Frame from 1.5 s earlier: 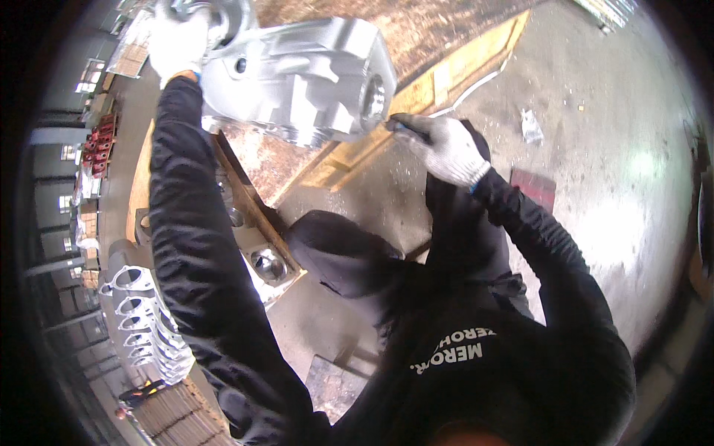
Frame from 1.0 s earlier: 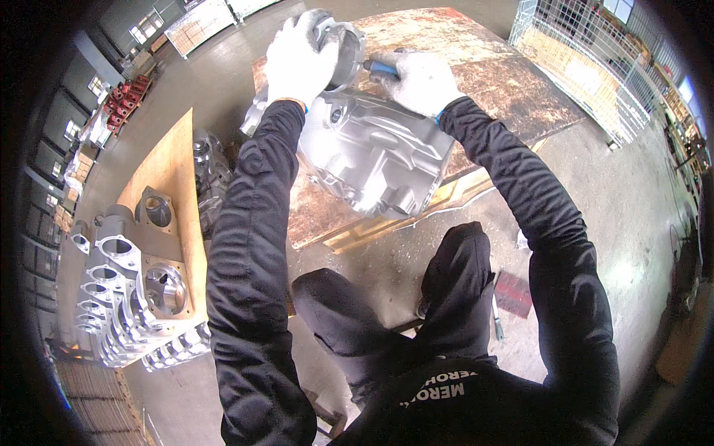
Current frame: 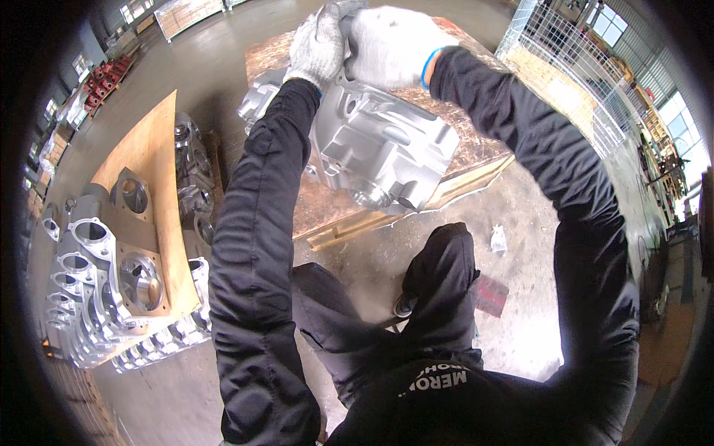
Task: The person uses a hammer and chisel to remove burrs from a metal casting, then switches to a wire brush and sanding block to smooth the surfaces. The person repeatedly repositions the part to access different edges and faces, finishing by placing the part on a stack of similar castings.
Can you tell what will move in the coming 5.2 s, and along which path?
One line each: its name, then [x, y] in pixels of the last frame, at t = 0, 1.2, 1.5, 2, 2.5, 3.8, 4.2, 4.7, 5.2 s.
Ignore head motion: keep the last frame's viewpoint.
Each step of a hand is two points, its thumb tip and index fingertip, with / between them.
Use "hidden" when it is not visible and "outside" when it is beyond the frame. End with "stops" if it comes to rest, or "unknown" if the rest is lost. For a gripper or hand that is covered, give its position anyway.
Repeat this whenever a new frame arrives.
silver metal casting: [368, 136] [375, 128] [372, 128] [362, 134] [373, 131] [339, 133] [370, 189] [371, 176] [355, 133]
blue-handled deburring tool: hidden [387, 82] [380, 89] [413, 107] [464, 137] [388, 202] [379, 208] [378, 227] [387, 251]
left hand: [324, 9]/[339, 8] [331, 13]/[353, 7] [325, 18]/[344, 4] [319, 23]/[333, 4] [337, 17]/[343, 7] [370, 163]/[380, 141] [371, 159]/[385, 139] [370, 156]/[385, 141] [390, 203]/[403, 190]
right hand: [355, 57]/[363, 49] [390, 85]/[380, 74] [381, 93]/[370, 83] [419, 110]/[407, 95] [468, 137]/[457, 128] [401, 204]/[387, 189] [392, 211]/[377, 193] [386, 227]/[373, 217] [386, 261]/[386, 244]

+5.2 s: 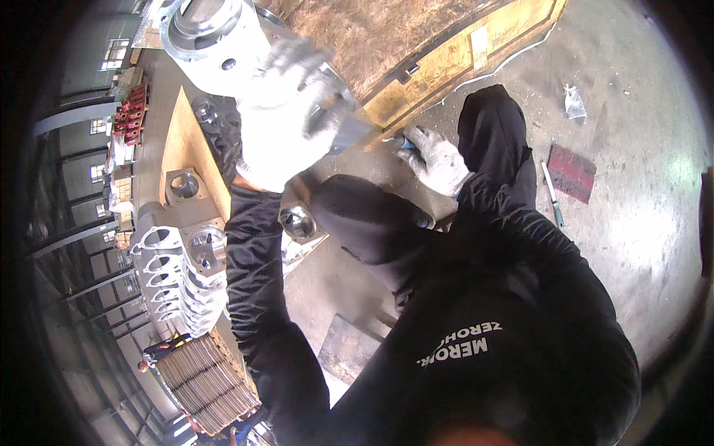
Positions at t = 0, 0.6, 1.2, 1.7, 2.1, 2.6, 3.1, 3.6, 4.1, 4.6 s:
silver metal casting: [240, 69] [249, 69] [266, 69] [268, 79] [267, 79] [268, 79] [269, 92] [268, 87] [266, 82] [262, 52]
blue-handled deburring tool: [406, 143] [380, 128] [404, 114] [404, 101] [403, 101] [407, 102] [396, 113] [392, 114] [360, 161] [577, 161]
left hand: [336, 102]/[338, 83] [331, 100]/[327, 92] [374, 46]/[361, 38] [376, 46]/[364, 45] [375, 47]/[365, 41] [381, 46]/[366, 46] [380, 42]/[359, 48] [377, 43]/[359, 51] [382, 44]/[364, 44] [359, 56]/[356, 40]
right hand: [407, 154]/[401, 135] [369, 125]/[362, 133] [392, 119]/[399, 112] [393, 109]/[395, 98] [393, 109]/[395, 99] [397, 110]/[398, 98] [384, 124]/[390, 99] [380, 126]/[383, 105] [358, 164]/[362, 157] [568, 155]/[576, 163]

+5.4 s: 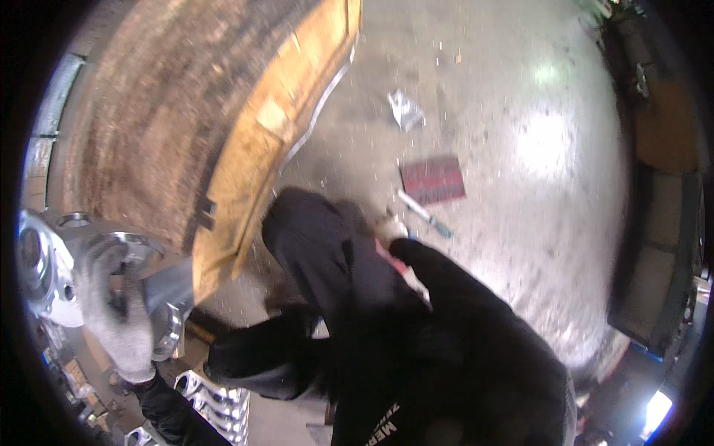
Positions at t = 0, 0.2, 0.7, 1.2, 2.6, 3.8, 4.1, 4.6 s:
silver metal casting: [95, 279] [82, 277] [105, 269] [105, 269] [105, 269] [94, 215] [97, 208] [101, 203]
dark red abrasive sheet: [390, 258] [412, 259] [402, 129] [250, 330] [246, 299] [201, 266] [203, 244] [190, 199]
left hand: [126, 271]/[121, 252] [138, 276]/[126, 253] [289, 306]/[260, 282] [253, 337]/[243, 316] [252, 302]/[232, 287] [148, 154]/[148, 151] [151, 142]/[152, 142] [151, 138]/[150, 139]
right hand: [378, 232]/[374, 224] [401, 240]/[407, 239] [448, 133]/[446, 110] [266, 334]/[249, 313] [279, 315]/[250, 278] [209, 262]/[192, 240] [219, 245]/[197, 219] [204, 196]/[195, 173]

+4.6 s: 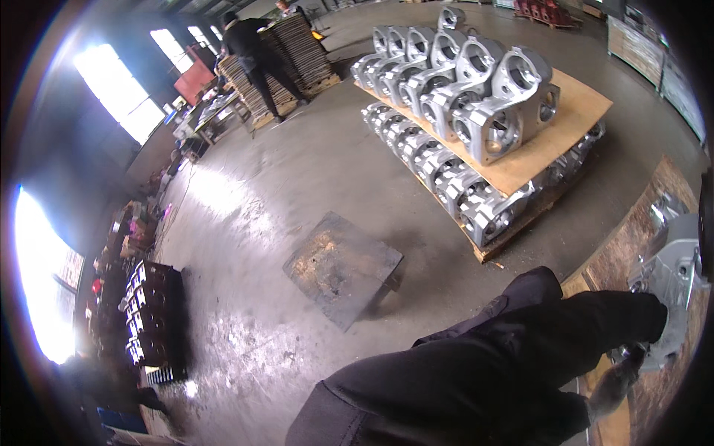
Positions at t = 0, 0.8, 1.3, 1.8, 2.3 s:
silver metal casting: [673, 284] [671, 283] [668, 293] [675, 278] [660, 302]
dark red abrasive sheet: [630, 359] [630, 361] [626, 371] [630, 408] hidden
left hand: [663, 364]/[664, 351] [663, 365]/[667, 353] [665, 374]/[667, 361] [672, 326]/[692, 303] unknown
right hand: [625, 369]/[634, 361] [622, 372]/[638, 361] [610, 381]/[627, 369] [615, 413]/[625, 409] unknown

